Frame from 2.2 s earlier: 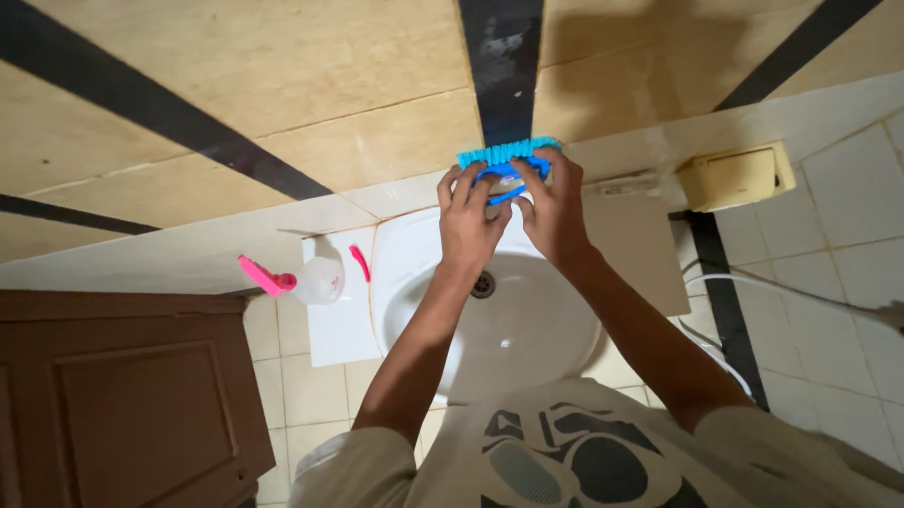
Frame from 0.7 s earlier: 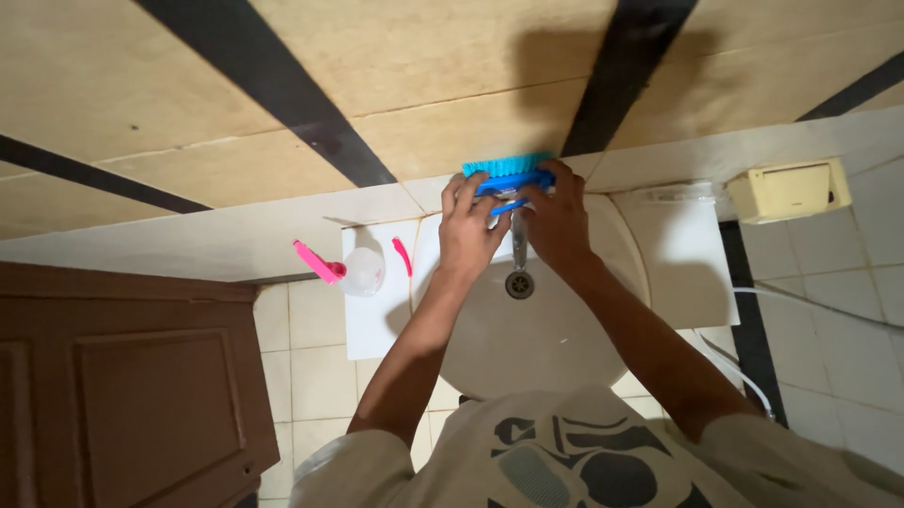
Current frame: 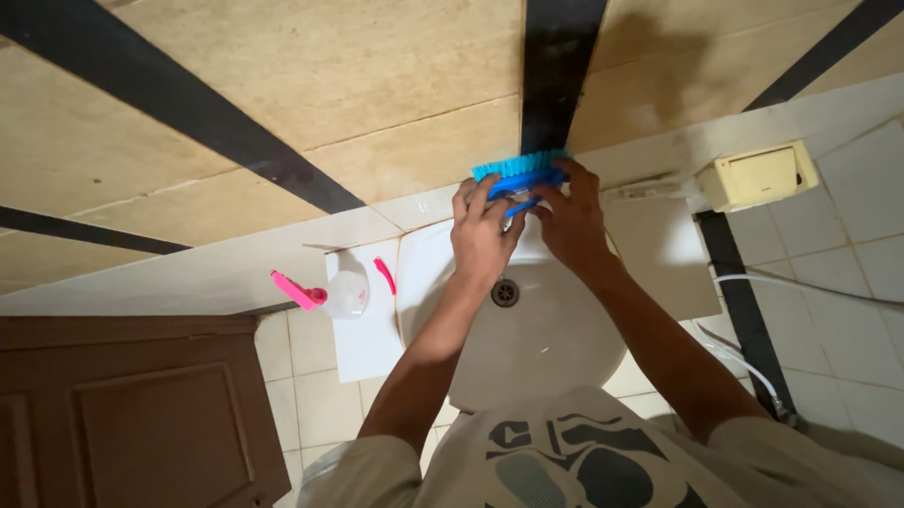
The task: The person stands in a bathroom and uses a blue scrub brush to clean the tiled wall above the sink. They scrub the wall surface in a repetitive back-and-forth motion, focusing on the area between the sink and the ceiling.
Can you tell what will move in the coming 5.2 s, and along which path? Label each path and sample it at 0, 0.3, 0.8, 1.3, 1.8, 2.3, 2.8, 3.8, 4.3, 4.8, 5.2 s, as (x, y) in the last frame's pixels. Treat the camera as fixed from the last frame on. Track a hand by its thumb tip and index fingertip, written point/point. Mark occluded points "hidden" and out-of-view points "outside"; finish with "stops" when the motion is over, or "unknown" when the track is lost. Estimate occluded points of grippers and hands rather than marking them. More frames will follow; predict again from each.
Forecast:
blue scrub brush: (521, 178) (506, 178) (450, 191) (404, 205) (381, 246) (384, 282) (404, 318) (379, 392) (287, 399) (226, 395) (223, 351)
left hand: (519, 215)/(513, 206) (502, 217)/(494, 209) (448, 229)/(442, 222) (403, 242)/(395, 232) (387, 284)/(376, 273) (381, 320)/(370, 307) (400, 356)/(387, 342) (384, 431)/(372, 423) (288, 441)/(274, 438) (228, 429)/(214, 423) (227, 388)/(211, 381)
right hand: (536, 212)/(536, 194) (520, 210)/(519, 194) (471, 223)/(467, 207) (425, 233)/(418, 221) (400, 279)/(394, 259) (400, 315)/(404, 295) (428, 343)/(429, 328) (401, 416)/(401, 401) (324, 414)/(314, 400) (254, 418)/(236, 408) (250, 374)/(236, 361)

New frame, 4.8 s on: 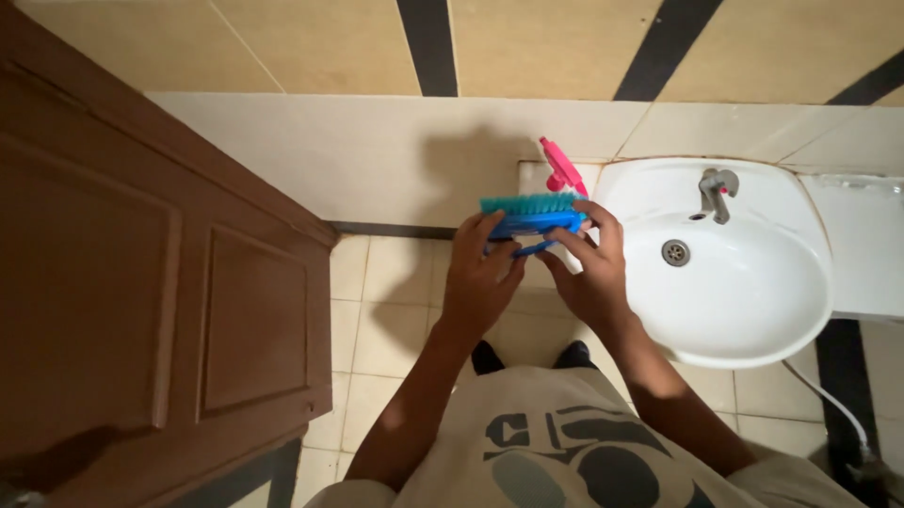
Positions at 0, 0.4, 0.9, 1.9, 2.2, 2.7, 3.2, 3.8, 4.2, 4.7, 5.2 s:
blue scrub brush: (535, 222) (548, 176) (594, 112) (589, 84) (613, 87) (629, 89) (603, 84) (569, 78) (581, 76) (621, 76) (636, 73)
left hand: (521, 259)/(515, 246) (535, 217)/(528, 202) (578, 154)/(573, 136) (568, 120)/(564, 108) (590, 121)/(586, 110) (611, 123)/(606, 112) (585, 118)/(578, 108) (550, 117)/(541, 104) (562, 114)/(555, 102) (604, 113)/(597, 99) (615, 111)/(610, 96)
right hand: (541, 257)/(551, 234) (555, 211)/(566, 188) (599, 151)/(613, 123) (594, 122)/(600, 98) (616, 125)/(625, 101) (635, 126)/(646, 103) (610, 118)/(620, 96) (572, 116)/(574, 89) (574, 117)/(586, 84) (620, 117)/(629, 91) (636, 110)/(647, 87)

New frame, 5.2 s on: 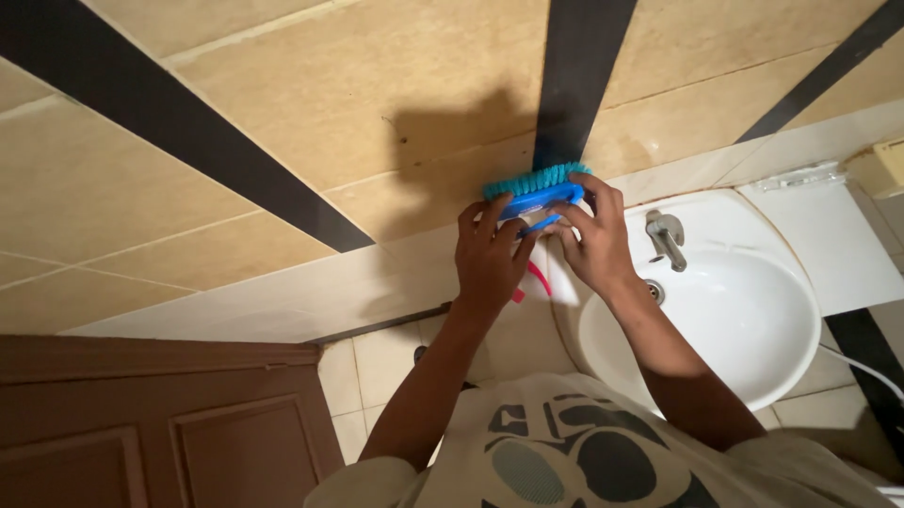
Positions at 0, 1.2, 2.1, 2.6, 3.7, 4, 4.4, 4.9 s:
blue scrub brush: (538, 195) (528, 203) (528, 206) (527, 183) (518, 212) (517, 215) (516, 205) (514, 185)
left hand: (532, 235)/(521, 225) (525, 242)/(512, 233) (524, 243)/(519, 230) (527, 223)/(524, 205) (512, 250)/(506, 237) (512, 255)/(508, 240) (513, 244)/(508, 229) (512, 227)/(504, 211)
right hand: (552, 226)/(554, 206) (542, 234)/(544, 216) (545, 235)/(543, 216) (548, 210)/(543, 194) (534, 242)/(530, 225) (534, 243)/(530, 229) (542, 233)/(532, 217) (535, 215)/(529, 198)

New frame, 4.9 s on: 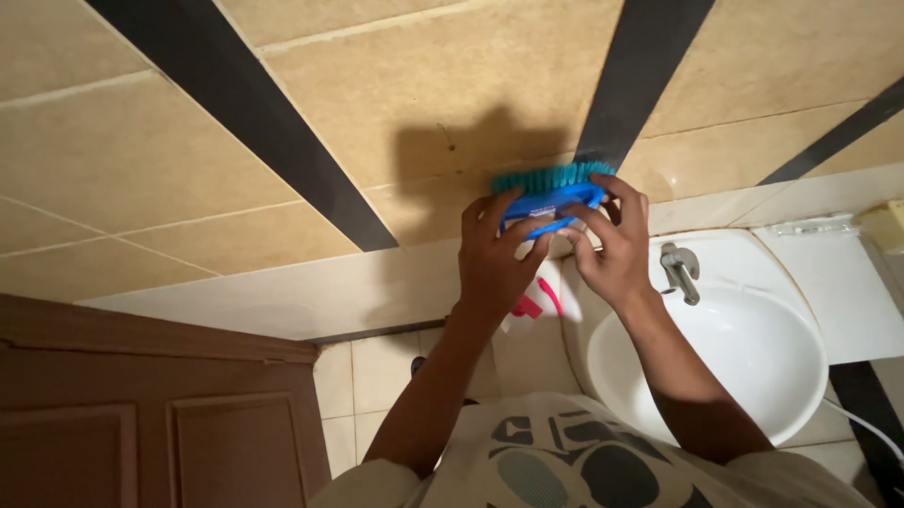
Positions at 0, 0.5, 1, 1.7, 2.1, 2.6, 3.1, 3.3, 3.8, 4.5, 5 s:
blue scrub brush: (552, 195) (554, 188) (545, 207) (542, 221) (544, 216) (555, 193) (566, 183) (584, 180) (614, 175) (523, 186) (440, 202)
left hand: (546, 235)/(540, 218) (547, 231)/(544, 211) (539, 247)/(532, 235) (537, 260)/(529, 247) (538, 254)/(531, 242) (547, 236)/(542, 220) (559, 228)/(548, 214) (575, 225)/(569, 210) (602, 219)/(594, 206) (515, 232)/(507, 216) (435, 245)/(420, 229)
right hand: (568, 226)/(566, 209) (565, 221)/(568, 202) (557, 240)/(561, 222) (555, 254)/(555, 238) (557, 247)/(559, 232) (568, 223)/(569, 206) (583, 217)/(580, 200) (603, 214)/(600, 195) (629, 212)/(629, 190) (546, 221)/(539, 202) (461, 234)/(455, 214)

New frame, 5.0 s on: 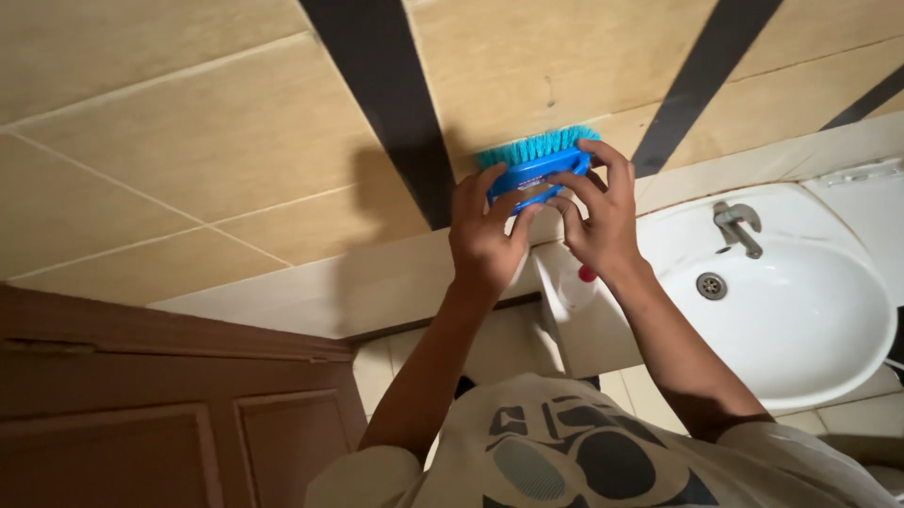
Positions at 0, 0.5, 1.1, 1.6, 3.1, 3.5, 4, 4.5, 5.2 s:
blue scrub brush: (538, 165) (493, 178) (546, 170) (619, 160) (554, 184) (505, 196) (468, 208) (489, 204) (573, 188)
left hand: (537, 207)/(525, 191) (491, 221)/(477, 210) (541, 212)/(529, 198) (616, 202)/(604, 191) (553, 220)/(540, 212) (507, 231)/(492, 224) (469, 242)/(455, 234) (491, 237)/(477, 232) (574, 225)/(559, 214)
right hand: (555, 197)/(553, 176) (511, 209)/(506, 190) (560, 199)/(559, 181) (632, 191)/(635, 173) (571, 211)/(566, 195) (525, 222)/(518, 206) (485, 234)/(480, 219) (509, 230)/(506, 216) (593, 216)/(592, 201)

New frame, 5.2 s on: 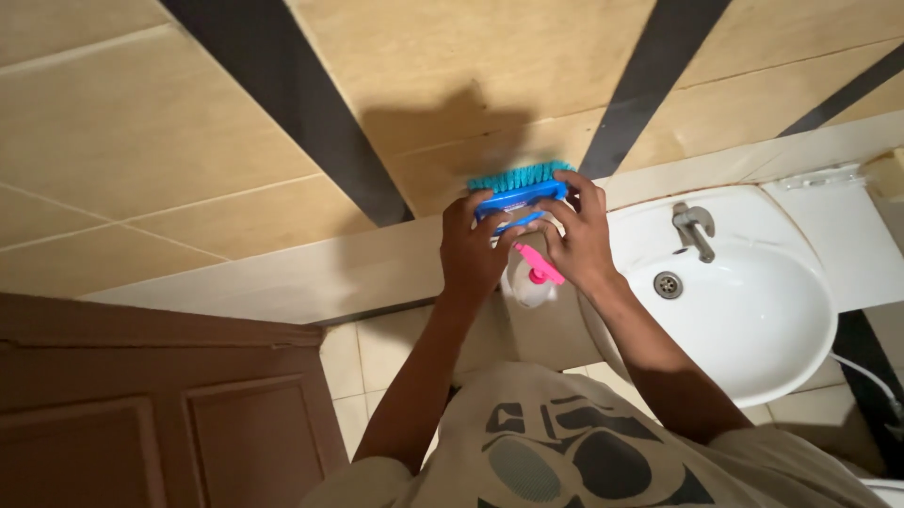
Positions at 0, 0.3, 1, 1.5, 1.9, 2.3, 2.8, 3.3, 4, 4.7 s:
blue scrub brush: (520, 192) (535, 191) (484, 203) (429, 216) (415, 220) (439, 216) (503, 203) (552, 181) (492, 178) (408, 179)
left hand: (520, 231)/(503, 219) (534, 229)/(519, 221) (484, 240)/(470, 232) (430, 251)/(415, 244) (416, 254)/(401, 247) (440, 250)/(426, 244) (497, 240)/(487, 232) (547, 222)/(534, 212) (485, 222)/(471, 210) (407, 226)/(387, 213)
right hand: (540, 221)/(539, 206) (550, 220)/(552, 204) (501, 233)/(500, 217) (446, 245)/(444, 228) (432, 249)/(431, 234) (457, 245)/(457, 228) (523, 235)/(519, 216) (567, 212)/(568, 194) (509, 209)/(507, 192) (430, 213)/(422, 196)

